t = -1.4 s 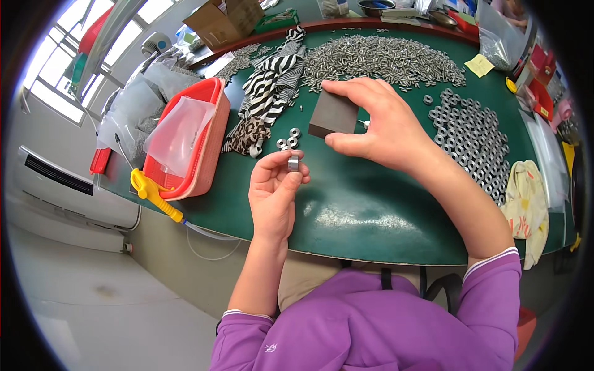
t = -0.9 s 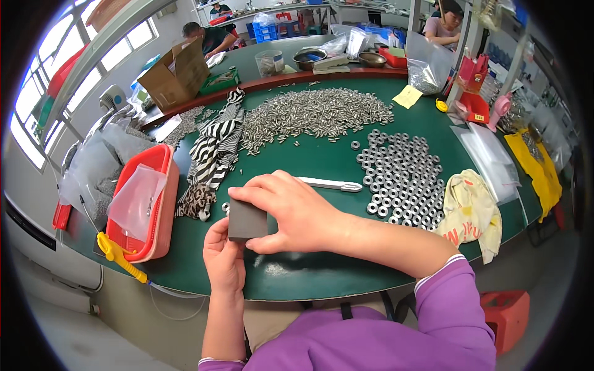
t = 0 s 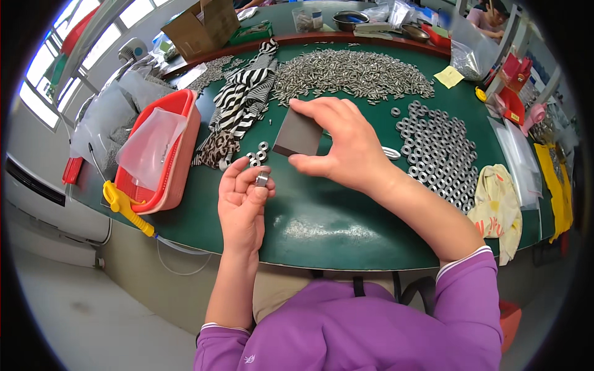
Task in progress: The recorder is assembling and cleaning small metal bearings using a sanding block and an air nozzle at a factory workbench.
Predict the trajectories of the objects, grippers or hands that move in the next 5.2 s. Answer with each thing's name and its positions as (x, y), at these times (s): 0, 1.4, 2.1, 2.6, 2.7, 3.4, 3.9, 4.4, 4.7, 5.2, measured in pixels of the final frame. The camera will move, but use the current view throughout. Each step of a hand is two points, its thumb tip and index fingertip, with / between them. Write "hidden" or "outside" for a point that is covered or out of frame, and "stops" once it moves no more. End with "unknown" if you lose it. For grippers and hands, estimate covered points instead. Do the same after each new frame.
dark gray sanding block: (299, 133) (274, 177) (266, 207) (300, 130) (296, 132) (264, 208) (294, 139) (264, 205) (276, 160) (265, 198)
left hand: (262, 186)/(244, 159) (259, 185)/(243, 158) (255, 186)/(253, 176) (256, 186)/(253, 177) (255, 183)/(252, 173) (253, 184)/(253, 177) (258, 182)/(258, 162) (249, 178)/(256, 165) (254, 182)/(252, 162) (251, 182)/(255, 165)
right hand: (300, 161)/(295, 106) (289, 189)/(276, 131) (277, 217)/(259, 160) (302, 152)/(301, 103) (300, 154)/(299, 105) (276, 219)/(259, 164) (297, 165)/(295, 109) (276, 223)/(258, 166) (282, 186)/(278, 125) (275, 220)/(260, 160)

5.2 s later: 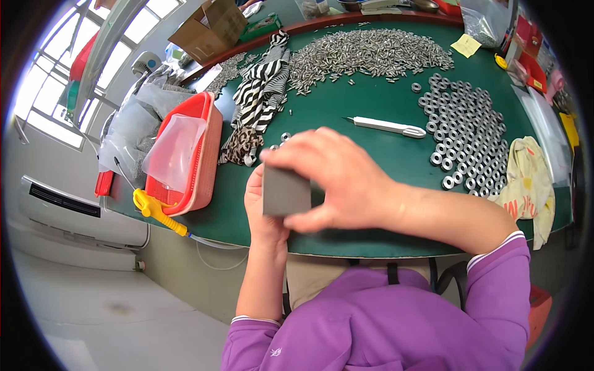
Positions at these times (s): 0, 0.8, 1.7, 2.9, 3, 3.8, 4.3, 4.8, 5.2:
dark gray sanding block: (286, 190) (306, 132) (298, 150) (301, 136) (301, 143) (315, 125) (315, 123) (287, 186) (286, 171)
right hand: (299, 211)/(275, 153) (307, 158)/(305, 106) (306, 174)/(293, 117) (309, 161)/(299, 104) (308, 169)/(301, 112) (318, 148)/(315, 99) (317, 145)/(312, 94) (298, 211)/(275, 153) (295, 197)/(275, 138)

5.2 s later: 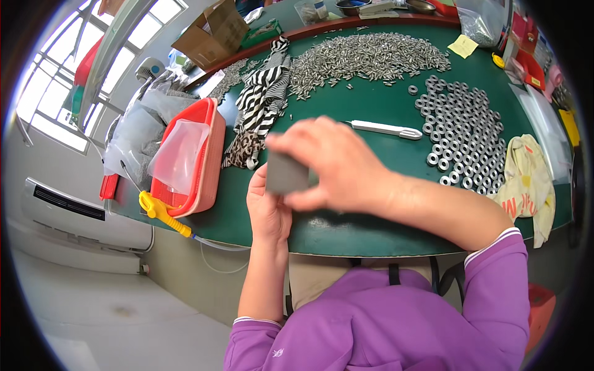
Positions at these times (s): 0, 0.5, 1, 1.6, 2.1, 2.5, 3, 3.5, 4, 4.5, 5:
dark gray sanding block: (288, 172) (289, 172) (304, 139) (310, 132) (313, 129) (302, 131) (295, 149) (293, 167) (285, 165) (299, 125) (285, 154)
small metal bearing: hidden hidden (286, 166) (286, 170) (291, 172) (285, 170) (288, 167) (284, 168) (286, 181) (290, 184) hidden
left hand: (274, 174)/(274, 159) (278, 174)/(276, 157) (282, 175)/(278, 154) (284, 178)/(277, 158) (289, 178)/(273, 152) (284, 179)/(275, 160) (291, 175)/(277, 159) (290, 175)/(242, 154) (295, 188)/(250, 158) (299, 194)/(248, 166) (300, 196)/(254, 167)
right hand: (297, 196)/(277, 140) (298, 196)/(281, 140) (309, 162)/(301, 109) (315, 152)/(309, 103) (321, 149)/(313, 102) (305, 148)/(296, 110) (310, 162)/(287, 125) (310, 201)/(285, 131) (305, 196)/(280, 132) (304, 153)/(303, 97) (297, 182)/(292, 117)

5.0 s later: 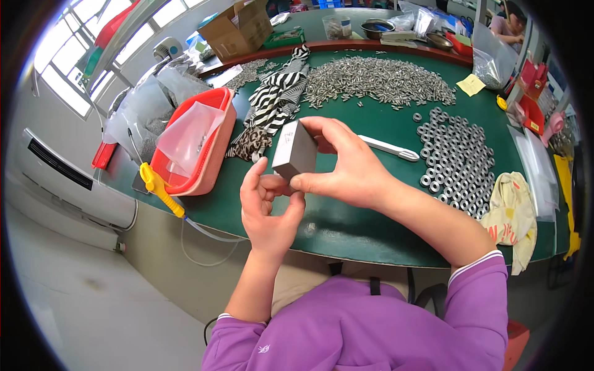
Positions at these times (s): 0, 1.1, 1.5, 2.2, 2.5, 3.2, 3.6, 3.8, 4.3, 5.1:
dark gray sanding block: (294, 151) (297, 153) (299, 152) (300, 153) (303, 154) (291, 167) (297, 142) (302, 128) (301, 125) (307, 118)
small metal bearing: hidden (290, 179) (291, 178) (285, 175) (289, 176) (277, 168) (273, 165) (284, 173) (294, 180) (290, 169)
left hand: (299, 194)/(262, 158) (294, 190)/(253, 159) (295, 189)/(253, 157) (290, 185)/(248, 152) (295, 187)/(251, 152) (284, 178)/(241, 146) (274, 174)/(236, 144) (289, 183)/(263, 157) (290, 186)/(285, 174) (283, 175)/(283, 160)
right hand: (301, 179)/(306, 118) (317, 188)/(293, 119) (317, 190)/(295, 115) (319, 193)/(295, 116) (321, 189)/(298, 116) (311, 208)/(289, 128) (308, 179)/(298, 107) (304, 159)/(314, 97) (303, 156)/(315, 93) (308, 149)/(323, 89)

